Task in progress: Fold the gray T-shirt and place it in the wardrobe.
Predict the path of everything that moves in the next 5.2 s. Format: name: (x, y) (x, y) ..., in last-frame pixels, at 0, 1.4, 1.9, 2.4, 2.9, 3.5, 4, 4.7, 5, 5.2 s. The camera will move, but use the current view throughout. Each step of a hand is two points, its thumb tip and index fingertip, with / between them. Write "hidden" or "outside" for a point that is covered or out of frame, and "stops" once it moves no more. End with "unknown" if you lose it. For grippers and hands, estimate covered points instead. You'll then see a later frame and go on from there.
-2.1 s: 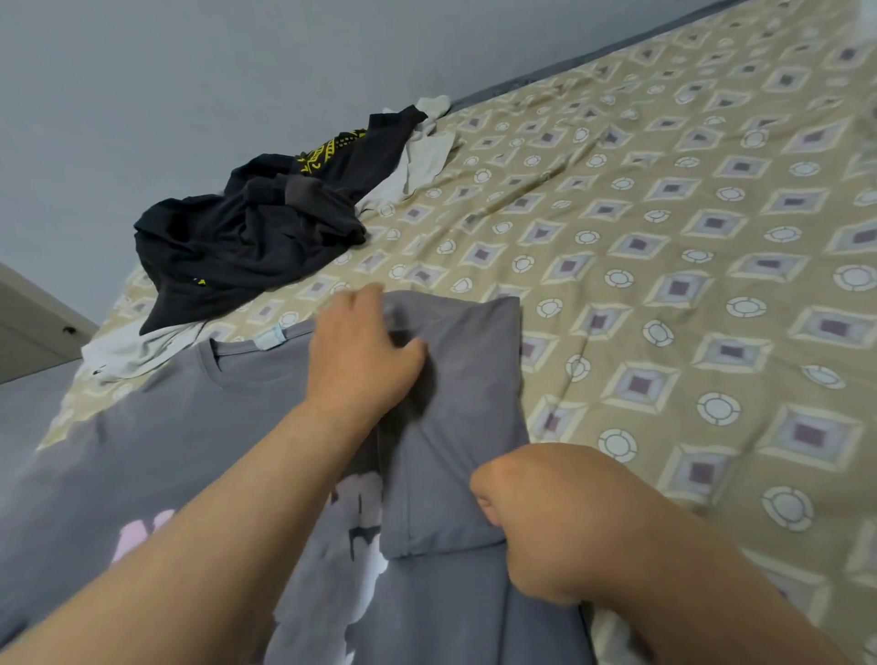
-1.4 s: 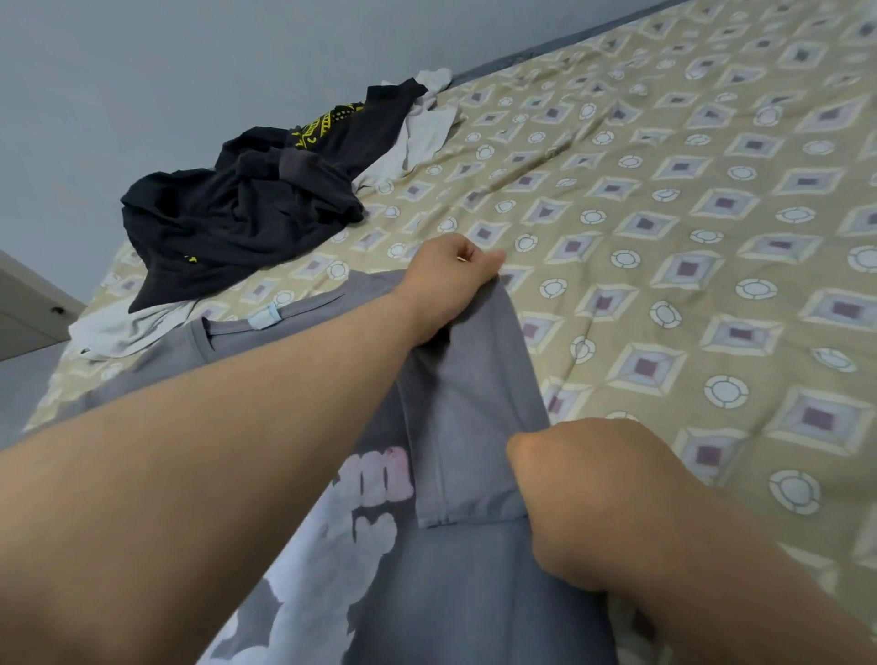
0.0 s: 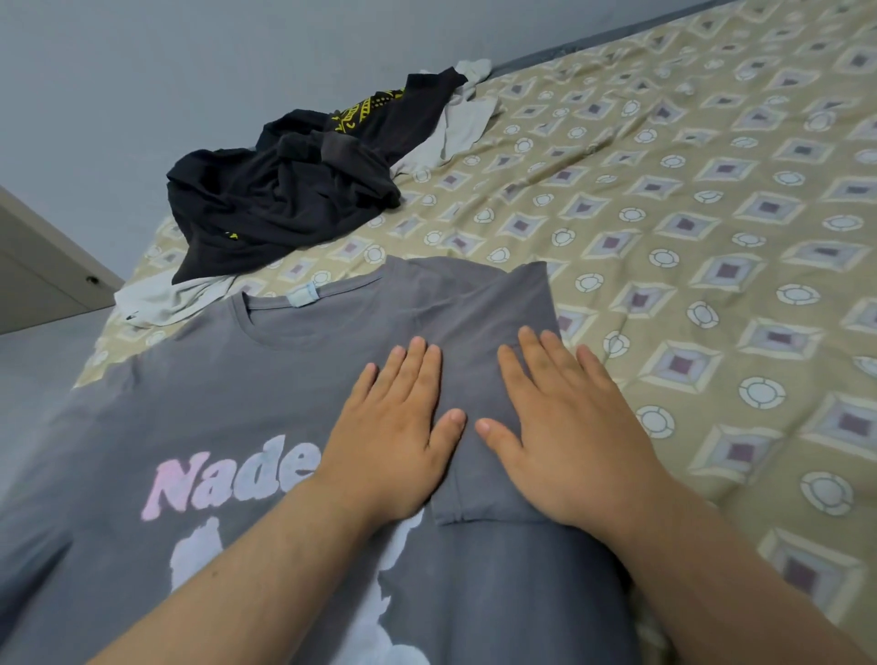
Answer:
gray T-shirt: (308, 500) (235, 560) (217, 540) (158, 545) (235, 517) (214, 518) (203, 504) (218, 507) (253, 485) (227, 493)
left hand: (453, 408)/(430, 335) (12, 547)/outside outside/(20, 495) outside (44, 542)/(78, 488) (17, 563)/outside (21, 564)/(6, 562) (58, 552)/(79, 547) (102, 563)/(115, 508) (83, 555)/(91, 496)
right hand: (486, 414)/(500, 335) (91, 534)/(133, 458) (109, 539)/(161, 463) (125, 484)/(138, 495) (163, 389)/(217, 349) (190, 386)/(209, 353) (115, 352)/(150, 336) (191, 382)/(225, 376) (224, 348)/(231, 352) (202, 376)/(225, 346)

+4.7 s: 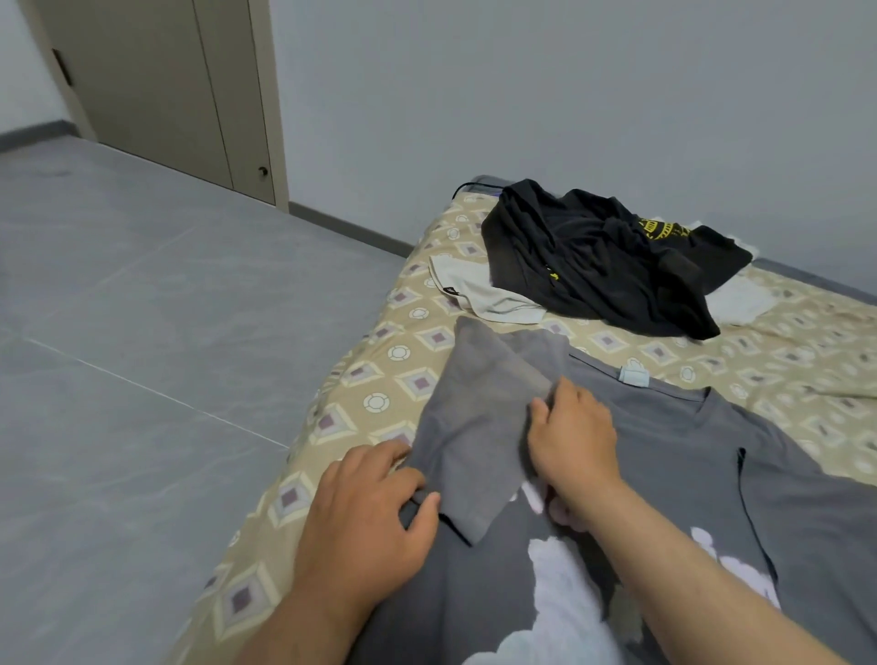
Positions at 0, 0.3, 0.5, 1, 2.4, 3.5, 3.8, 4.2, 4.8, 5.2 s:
gray T-shirt: (596, 548) (601, 538) (599, 538) (636, 566) outside hidden hidden outside (717, 663) (622, 496)
left hand: (432, 501)/(422, 498) (463, 533)/(433, 471) (464, 521)/(440, 454) (437, 505)/(433, 463) outside outside unknown
right hand: (540, 400)/(553, 406) (553, 379)/(555, 385) (552, 401)/(570, 384) (483, 544)/(487, 553) outside unknown

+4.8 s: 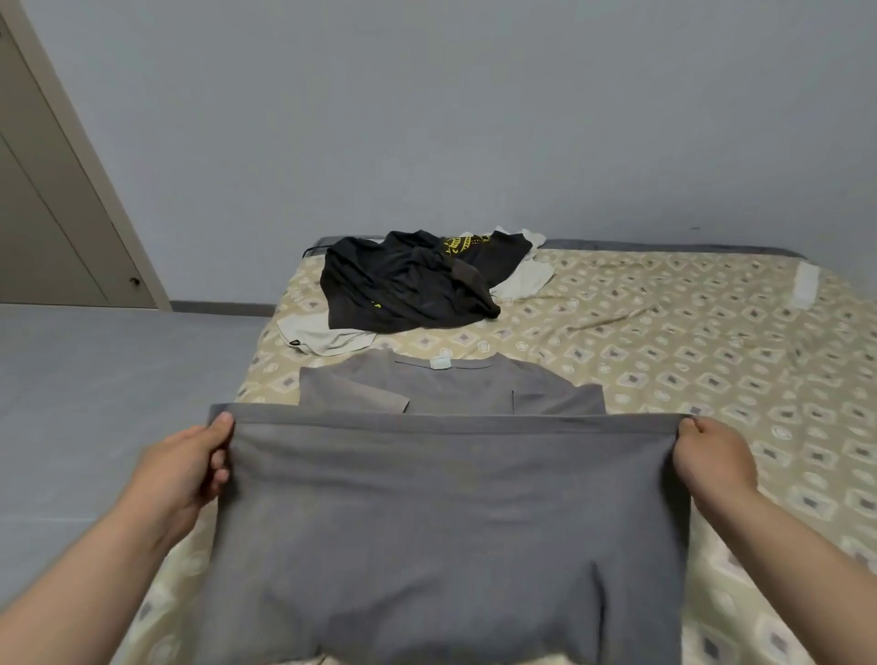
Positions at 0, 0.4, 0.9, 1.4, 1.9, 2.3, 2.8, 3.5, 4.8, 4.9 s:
gray T-shirt: (445, 514) (438, 446) (431, 447) (437, 442) stops
left hand: (231, 414)/(227, 433) (281, 341)/(283, 365) (305, 326)/(297, 345) (274, 389)/(277, 397) (257, 522)/(256, 531) (249, 520)/(254, 518) (262, 518)/(269, 531) (255, 515)/(272, 533) (116, 445)/(130, 425) (70, 403)/(82, 369)
right hand: (696, 423)/(678, 443) (605, 349)/(603, 363) (585, 350)/(591, 359) (628, 400)/(622, 405) (623, 523)/(623, 537) (596, 537)/(596, 543) (606, 538)/(602, 551) (649, 523)/(644, 526) (746, 481)/(719, 392) (777, 448)/(760, 341)

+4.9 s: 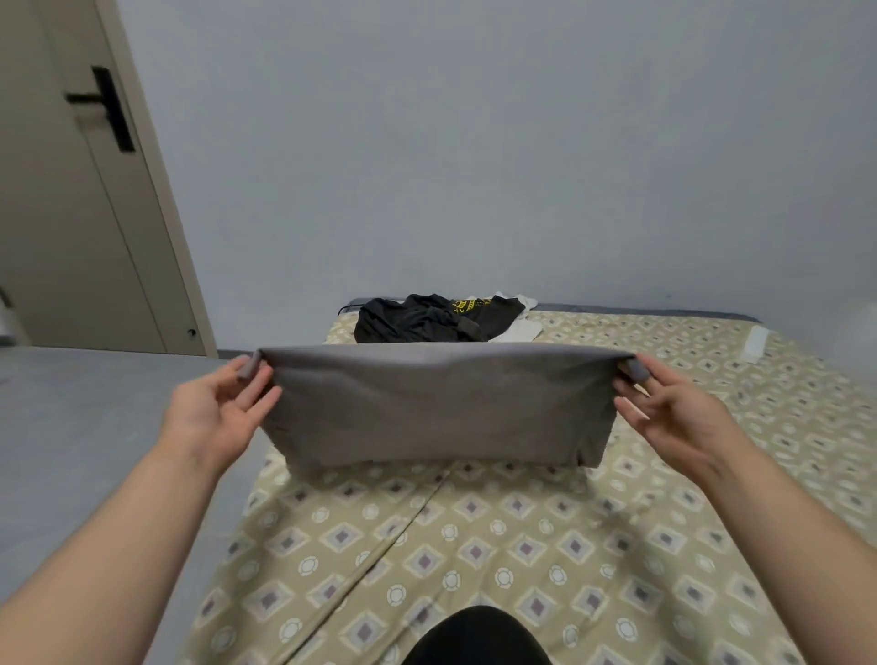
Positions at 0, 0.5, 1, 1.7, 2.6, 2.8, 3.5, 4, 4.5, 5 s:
gray T-shirt: (441, 407) (416, 471) (403, 483) (404, 487) (359, 485) (361, 485) (324, 481) (317, 490) (318, 489) (289, 540)
left hand: (243, 379)/(252, 360) (200, 371)/(207, 328) (265, 390)/(278, 382) (398, 493)/(384, 452) (328, 461)/(334, 460) (360, 436)/(361, 436) (285, 432)/(293, 433) (250, 507)/(236, 523) (241, 558)/(253, 564) (183, 595)/(200, 573)
right hand: (638, 416)/(631, 357) (629, 386)/(616, 330) (527, 408)/(511, 388) (513, 459)/(521, 462) (371, 490)/(376, 483) (364, 493)/(366, 478) (248, 498)/(251, 470) (342, 472)/(339, 475) (379, 535)/(388, 536) (386, 556)/(372, 547)

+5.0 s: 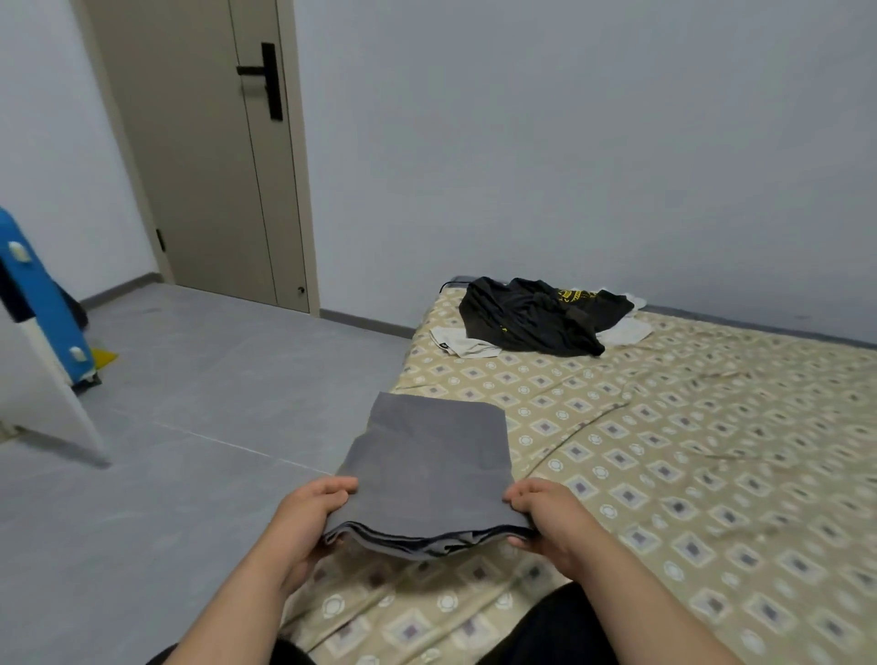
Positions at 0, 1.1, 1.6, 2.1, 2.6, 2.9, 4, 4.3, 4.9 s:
gray T-shirt: (432, 473) (415, 495) (417, 492) (422, 484) (424, 495) (413, 495) (425, 553) (426, 539) (408, 507)
left hand: (344, 498)/(358, 484) (371, 489)/(356, 482) (361, 455)/(357, 459) (381, 439)/(377, 425) (416, 469)/(403, 440) (378, 479)/(341, 467) (362, 528)/(372, 535) (354, 533)/(365, 511) (322, 471)/(346, 479)
right hand: (517, 509)/(504, 497) (493, 480)/(490, 495) (491, 462)/(491, 475) (473, 450)/(483, 436) (448, 470)/(463, 445) (451, 472)/(478, 444) (484, 516)/(484, 525) (496, 499)/(487, 505) (474, 440)/(464, 446)

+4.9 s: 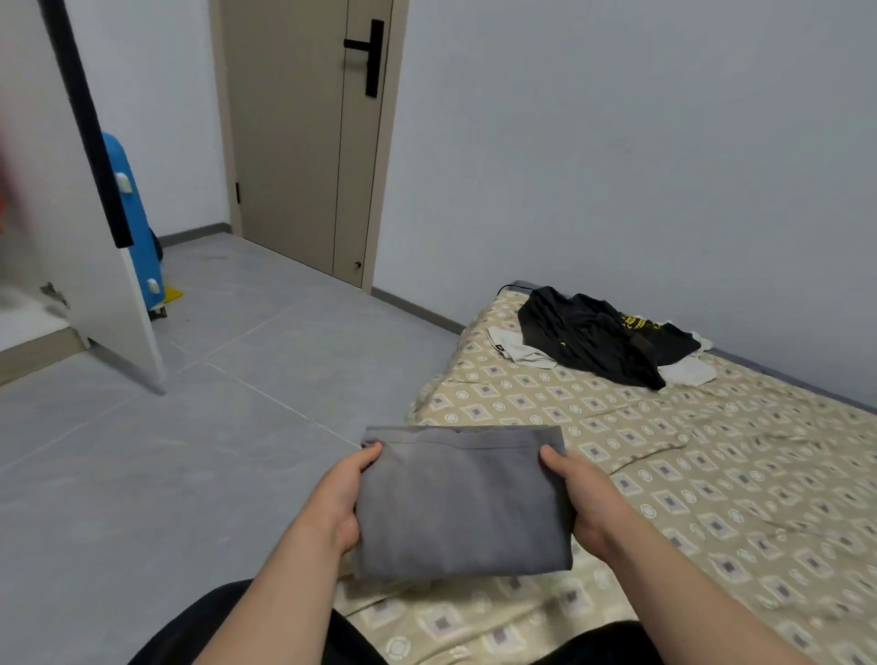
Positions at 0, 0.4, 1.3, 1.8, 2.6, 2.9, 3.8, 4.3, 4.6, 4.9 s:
gray T-shirt: (463, 500) (428, 445) (326, 346) (125, 101) outside outside outside outside outside outside
left hand: (386, 446)/(407, 459) (352, 410)/(375, 415) (289, 343)/(285, 363) (38, 76)/(48, 106) outside outside outside outside outside outside
right hand: (539, 450)/(526, 453) (476, 374)/(473, 385) (372, 319)/(367, 319) (220, 111)/(229, 77) outside outside outside outside outside outside

